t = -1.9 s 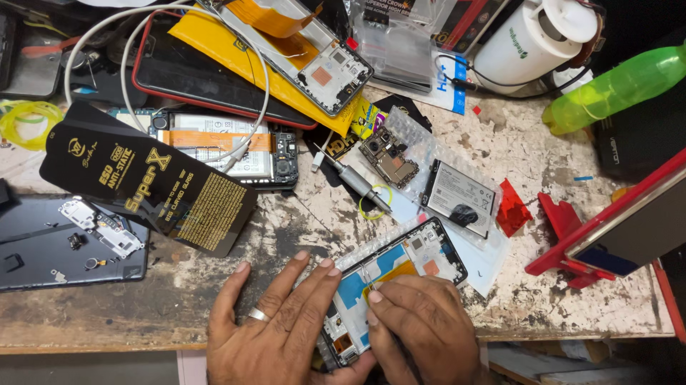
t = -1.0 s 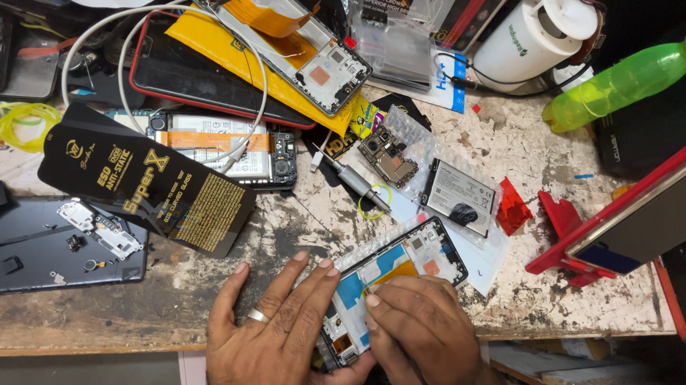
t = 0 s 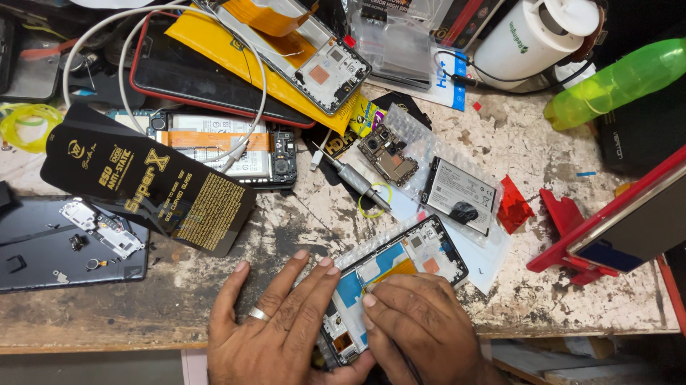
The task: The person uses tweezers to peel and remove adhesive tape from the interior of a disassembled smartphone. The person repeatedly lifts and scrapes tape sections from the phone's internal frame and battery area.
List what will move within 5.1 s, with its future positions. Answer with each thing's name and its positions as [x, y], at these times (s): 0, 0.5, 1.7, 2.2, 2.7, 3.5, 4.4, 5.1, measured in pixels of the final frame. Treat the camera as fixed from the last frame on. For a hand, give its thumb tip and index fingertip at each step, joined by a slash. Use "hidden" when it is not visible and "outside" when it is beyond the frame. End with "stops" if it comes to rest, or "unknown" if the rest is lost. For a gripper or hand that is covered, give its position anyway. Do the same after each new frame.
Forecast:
black tweezers: [403, 355] [403, 355] [488, 337] [492, 336] [487, 343] [476, 336] [492, 335] [489, 332]
phone frame with blue tape and orange flex cable: [388, 286] [388, 283] [415, 282] [413, 287] [420, 289] [413, 288] [406, 280] [422, 283]
left hand: [367, 343]/[327, 273] [372, 344]/[327, 272] [349, 282]/[355, 266] [374, 271]/[357, 258] [381, 272]/[365, 256] [363, 240]/[340, 235] [369, 268]/[342, 254] [380, 265]/[352, 253]
right hand: [370, 323]/[372, 306] [371, 321]/[371, 303] [451, 310]/[464, 300] [458, 313]/[466, 301] [453, 320]/[461, 305] [441, 311]/[447, 294] [457, 312]/[465, 300] [456, 308]/[466, 294]

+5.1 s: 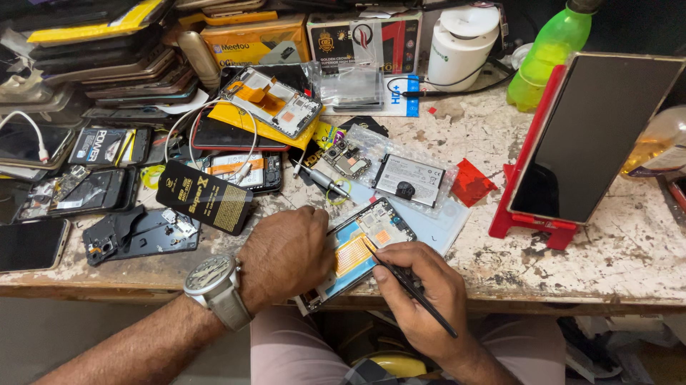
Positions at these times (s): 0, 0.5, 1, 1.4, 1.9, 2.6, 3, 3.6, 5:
black tweezers: [412, 291] [406, 295] [404, 297] [402, 299] [375, 283] [363, 270] [360, 268] [355, 263] [329, 295]
phone frame with blue tape and orange flex cable: [353, 253] [348, 253] [340, 254] [329, 254] [319, 258] [329, 265] [335, 265] [334, 263] [335, 252]
left hand: [329, 246]/[309, 239] [307, 240]/[295, 237] [324, 309]/[280, 249] [315, 309]/[272, 245] [309, 304]/[262, 244] [303, 308]/[277, 245] [310, 309]/[290, 251] [310, 305]/[287, 250] [316, 292]/[280, 252]
right hand: [379, 271]/[384, 257] [373, 274]/[378, 258] [373, 274]/[376, 259] [379, 266]/[371, 252] [354, 265]/[356, 236] [329, 261]/[324, 251] [331, 261]/[327, 253] [328, 259]/[326, 251] [315, 276]/[311, 265]

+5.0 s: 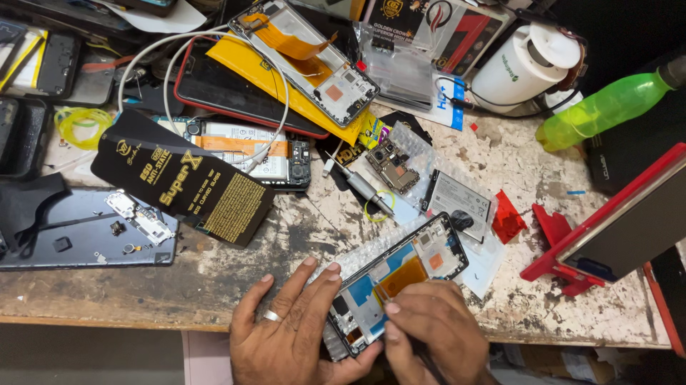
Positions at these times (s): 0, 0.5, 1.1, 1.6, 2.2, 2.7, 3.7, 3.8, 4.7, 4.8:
black tweezers: [420, 351] [408, 351] [411, 344] [418, 355] [439, 342] [400, 298] [420, 293] [422, 296] [397, 243] [399, 246]
phone frame with blue tape and orange flex cable: [393, 282] [392, 282] [393, 283] [395, 283] [395, 286] [387, 296] stops
left hand: [375, 332]/[330, 278] [376, 336]/[331, 278] [374, 334]/[332, 279] [377, 334]/[333, 278] [379, 339]/[332, 278] [378, 349]/[332, 281] stops
right hand: [386, 318]/[393, 309] [378, 316]/[382, 307] [383, 316]/[388, 305] [388, 317]/[392, 308] [403, 308]/[410, 291] [376, 299]/[373, 289] [391, 279]/[397, 277] [393, 281]/[398, 282] [374, 240]/[374, 229] [384, 248]/[383, 240]

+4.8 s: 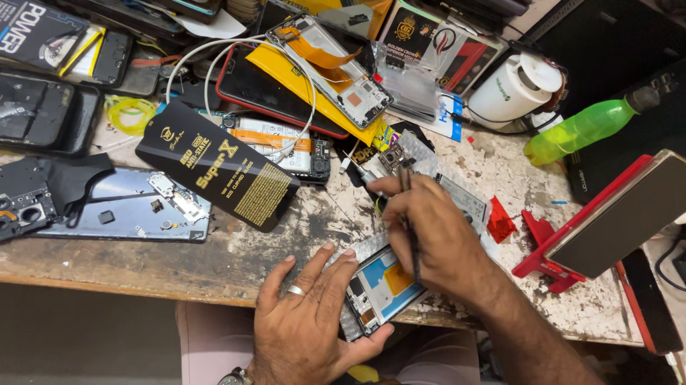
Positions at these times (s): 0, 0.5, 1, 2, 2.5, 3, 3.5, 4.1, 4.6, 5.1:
black tweezers: [411, 228] [452, 320] [417, 315] [408, 317] [410, 313] [412, 312] [407, 320] [410, 312] [408, 320] [410, 321]
phone frame with blue tape and orange flex cable: [394, 279] [403, 269] stops
left hand: [385, 326]/[345, 258] [384, 323]/[345, 260] [383, 315]/[347, 261] stops
right hand: [395, 231]/[398, 221] [413, 293]/[423, 269] [389, 289]/[403, 283] [382, 296]/[391, 285] [386, 292]/[392, 282] [391, 291]/[399, 282] [385, 300]/[390, 290] stops

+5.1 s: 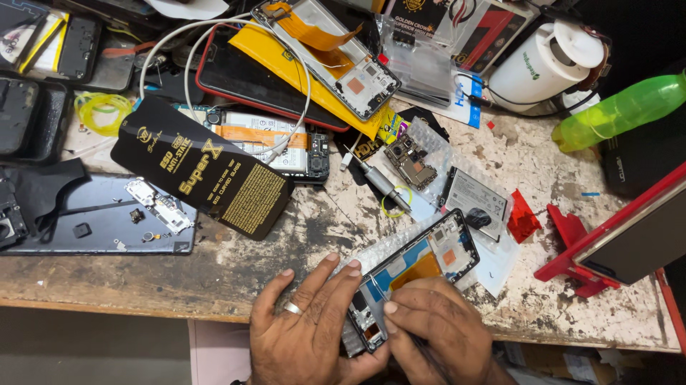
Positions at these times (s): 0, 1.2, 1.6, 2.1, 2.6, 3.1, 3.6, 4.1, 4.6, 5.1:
black tweezers: [418, 344] [417, 343] [425, 337] [423, 342] [420, 346] [409, 304] [405, 313] [399, 307] [418, 306] [431, 319]
phone frame with blue tape and orange flex cable: [409, 278] [409, 277] [412, 278] [412, 277] [413, 279] [410, 284] [407, 290] [404, 291] stops
left hand: [388, 329]/[350, 276] [387, 329]/[351, 274] [387, 329]/[350, 276] [385, 328]/[350, 276] [386, 328]/[351, 274] [385, 338]/[349, 270] [385, 343]/[351, 274] stops
right hand: [389, 320]/[394, 309] [387, 318]/[393, 307] [395, 310]/[404, 305] [389, 315]/[399, 307] [389, 322]/[396, 312] [372, 300]/[380, 284] [381, 295]/[379, 289] [384, 291]/[380, 289] [389, 284]/[397, 291] [392, 293]/[407, 302]

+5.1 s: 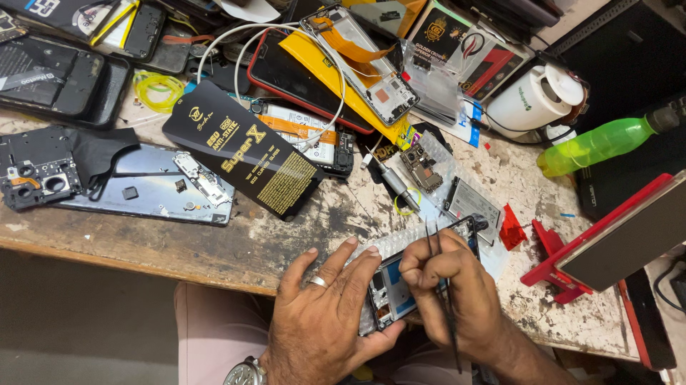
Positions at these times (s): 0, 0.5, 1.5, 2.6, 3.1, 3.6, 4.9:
black tweezers: [445, 295] [461, 305] [461, 260] [441, 227] [480, 279] [439, 320] [406, 333]
phone frame with blue tape and orange flex cable: [414, 276] [418, 275] [420, 277] [423, 281] [417, 276] [419, 269] [419, 263]
left hand: [397, 327]/[371, 255] [397, 328]/[369, 253] [399, 326]/[367, 251] [401, 328]/[374, 253] [399, 327]/[366, 251] [387, 316]/[364, 252] [390, 310]/[365, 257]
right hand: [409, 275]/[426, 278] [420, 291]/[442, 292] [434, 229]/[442, 230] [425, 228]/[430, 213] [443, 264]/[445, 245] [402, 294]/[420, 278] [380, 312]/[391, 297]

